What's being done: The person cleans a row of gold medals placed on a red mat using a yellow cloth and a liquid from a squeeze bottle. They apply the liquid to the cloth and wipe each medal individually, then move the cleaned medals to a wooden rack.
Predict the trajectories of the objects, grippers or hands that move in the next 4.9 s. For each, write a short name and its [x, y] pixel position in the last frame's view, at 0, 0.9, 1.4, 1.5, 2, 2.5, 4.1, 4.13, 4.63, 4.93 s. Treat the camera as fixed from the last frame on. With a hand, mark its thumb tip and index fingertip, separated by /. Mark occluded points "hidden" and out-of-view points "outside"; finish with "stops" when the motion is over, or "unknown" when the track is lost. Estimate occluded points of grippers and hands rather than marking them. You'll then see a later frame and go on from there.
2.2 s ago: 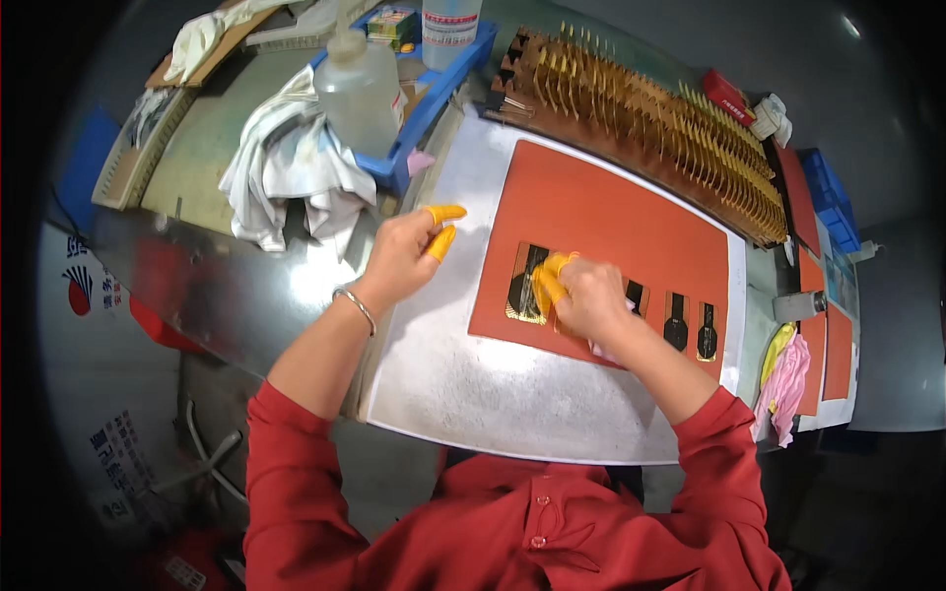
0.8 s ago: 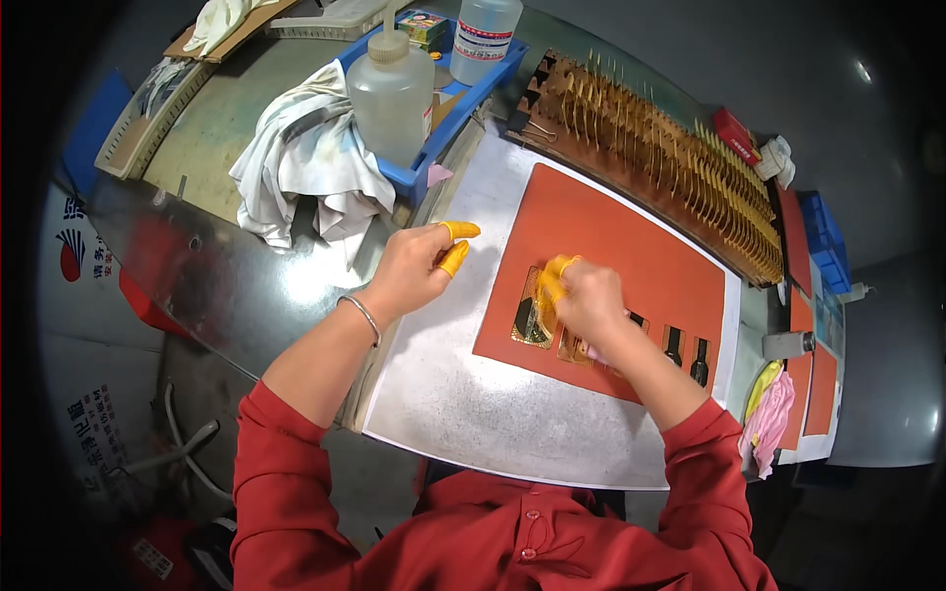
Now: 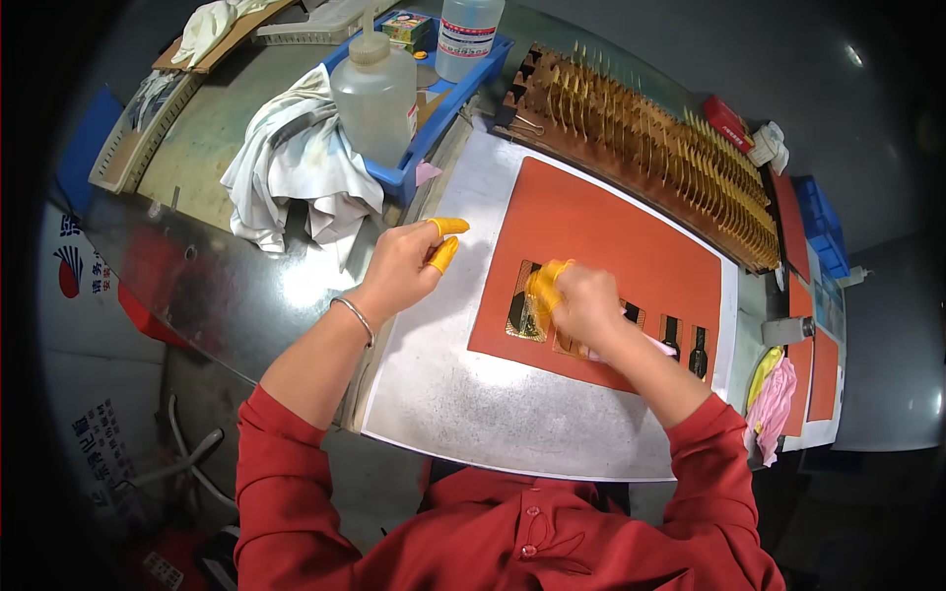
pink wiping cloth: [594, 350] [658, 338] [657, 355] [592, 351] [652, 342] [517, 105] [629, 337] [613, 337] [655, 400] [654, 401]
left hand: [449, 248]/[445, 246] [450, 248]/[463, 232] [452, 252]/[465, 237] [454, 254]/[463, 239] [451, 249]/[461, 230] [399, 123]/[336, 85] [473, 206]/[465, 156] [472, 210]/[468, 162] [467, 225]/[477, 194] [467, 224]/[474, 199]
right hand: [541, 288]/[545, 280] [548, 300]/[547, 292] [552, 311]/[551, 306] [547, 288]/[547, 283] [541, 309]/[540, 302] [507, 18]/[494, 16] [601, 316]/[603, 312] [589, 325]/[593, 319] [570, 336]/[577, 333] [570, 336]/[575, 332]

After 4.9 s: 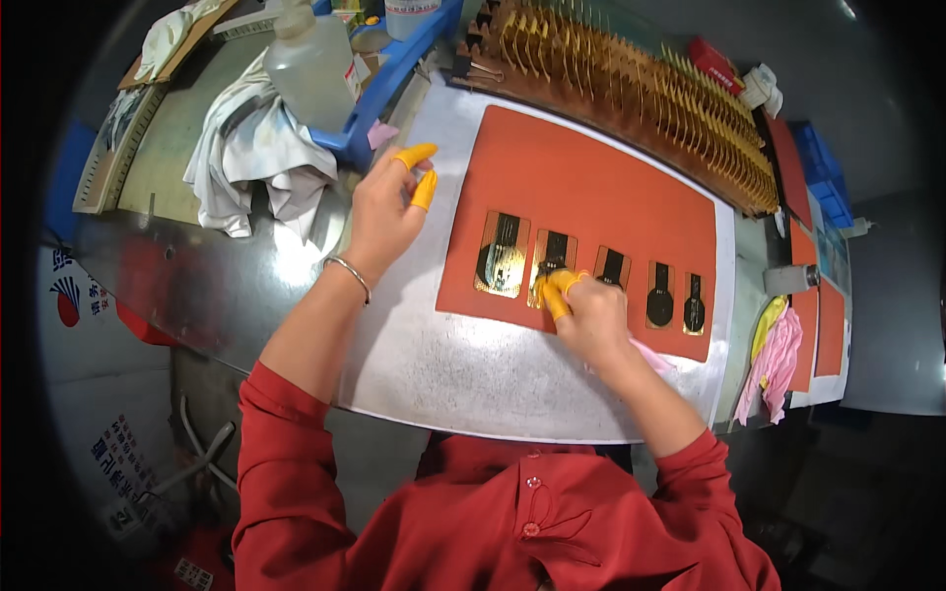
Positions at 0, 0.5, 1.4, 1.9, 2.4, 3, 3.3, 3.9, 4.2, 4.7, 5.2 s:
pink wiping cloth: [647, 356] [599, 340] [599, 351] [597, 368] [604, 360] [608, 356] [610, 355] [612, 326] [610, 318] [609, 331] [613, 316]
left hand: [430, 180]/[434, 153] [434, 178]/[436, 156] [435, 178]/[438, 157] [434, 180]/[440, 159] [437, 181]/[444, 162] stops
right hand: [552, 289]/[557, 285] [554, 269]/[558, 262] [555, 279]/[555, 271] [552, 299]/[557, 293] [553, 281]/[557, 274] [562, 281]/[564, 273] [566, 279]/[570, 275] [561, 238]/[563, 233] stops

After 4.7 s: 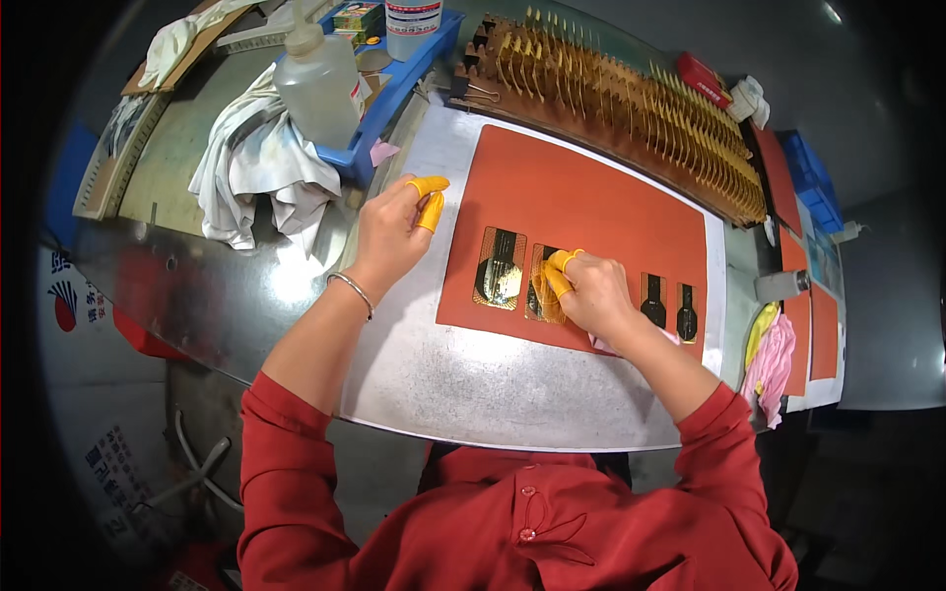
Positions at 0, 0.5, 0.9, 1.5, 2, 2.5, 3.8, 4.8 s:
pink wiping cloth: [603, 341] [607, 327] [613, 334] [616, 326] [656, 343] [613, 310] [429, 69] [535, 110]
left hand: [435, 203]/[441, 191] [430, 200]/[440, 186] [430, 201]/[441, 187] [437, 200]/[444, 189] [434, 203]/[440, 190] [438, 202]/[448, 189] [347, 108]/[298, 89] [341, 122]/[275, 94]
right hand: [557, 262]/[559, 257] [557, 256]/[560, 250] [566, 255]/[568, 252] [553, 260]/[553, 252] [549, 307]/[545, 299] [552, 260]/[555, 254] outside [501, 4]/[490, 16]

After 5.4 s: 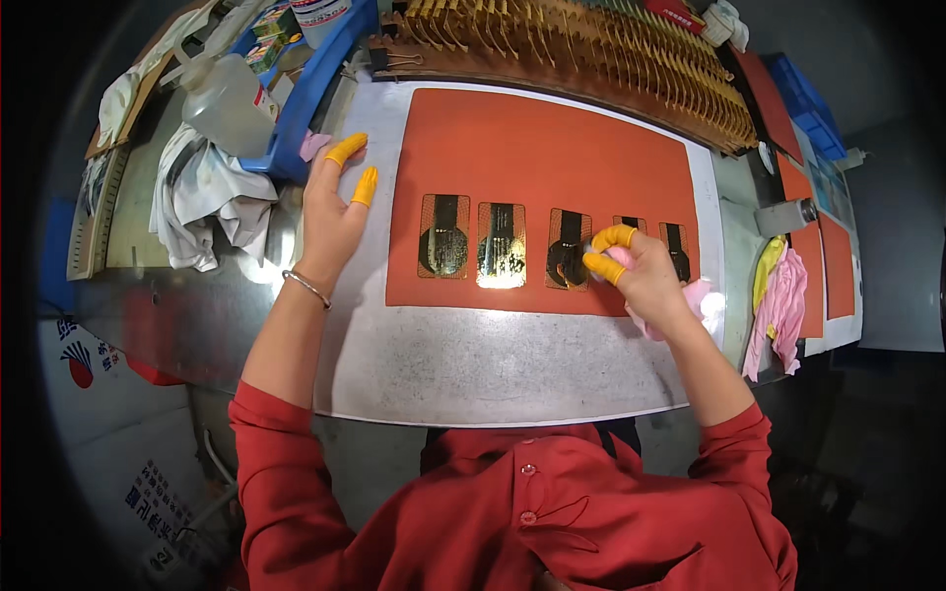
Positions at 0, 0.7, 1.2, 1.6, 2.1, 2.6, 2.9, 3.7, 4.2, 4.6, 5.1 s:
pink wiping cloth: [627, 269] [606, 338] [613, 331] [610, 346] [607, 340] [623, 328] [625, 325] [627, 319] [677, 320] [676, 333] [626, 343]
left hand: [368, 174]/[363, 140] [371, 178]/[372, 145] [367, 178]/[369, 148] [380, 182]/[379, 154] [383, 187]/[383, 161] stops
right hand: [588, 256]/[589, 253] [570, 274]/[574, 266] [572, 262]/[578, 257] [575, 270]/[577, 266] [572, 277]/[577, 274] [572, 249]/[575, 245] [574, 241]/[581, 242] [573, 243]/[579, 243] [577, 279]/[580, 274] [575, 283]/[579, 277] [575, 267]/[579, 263]

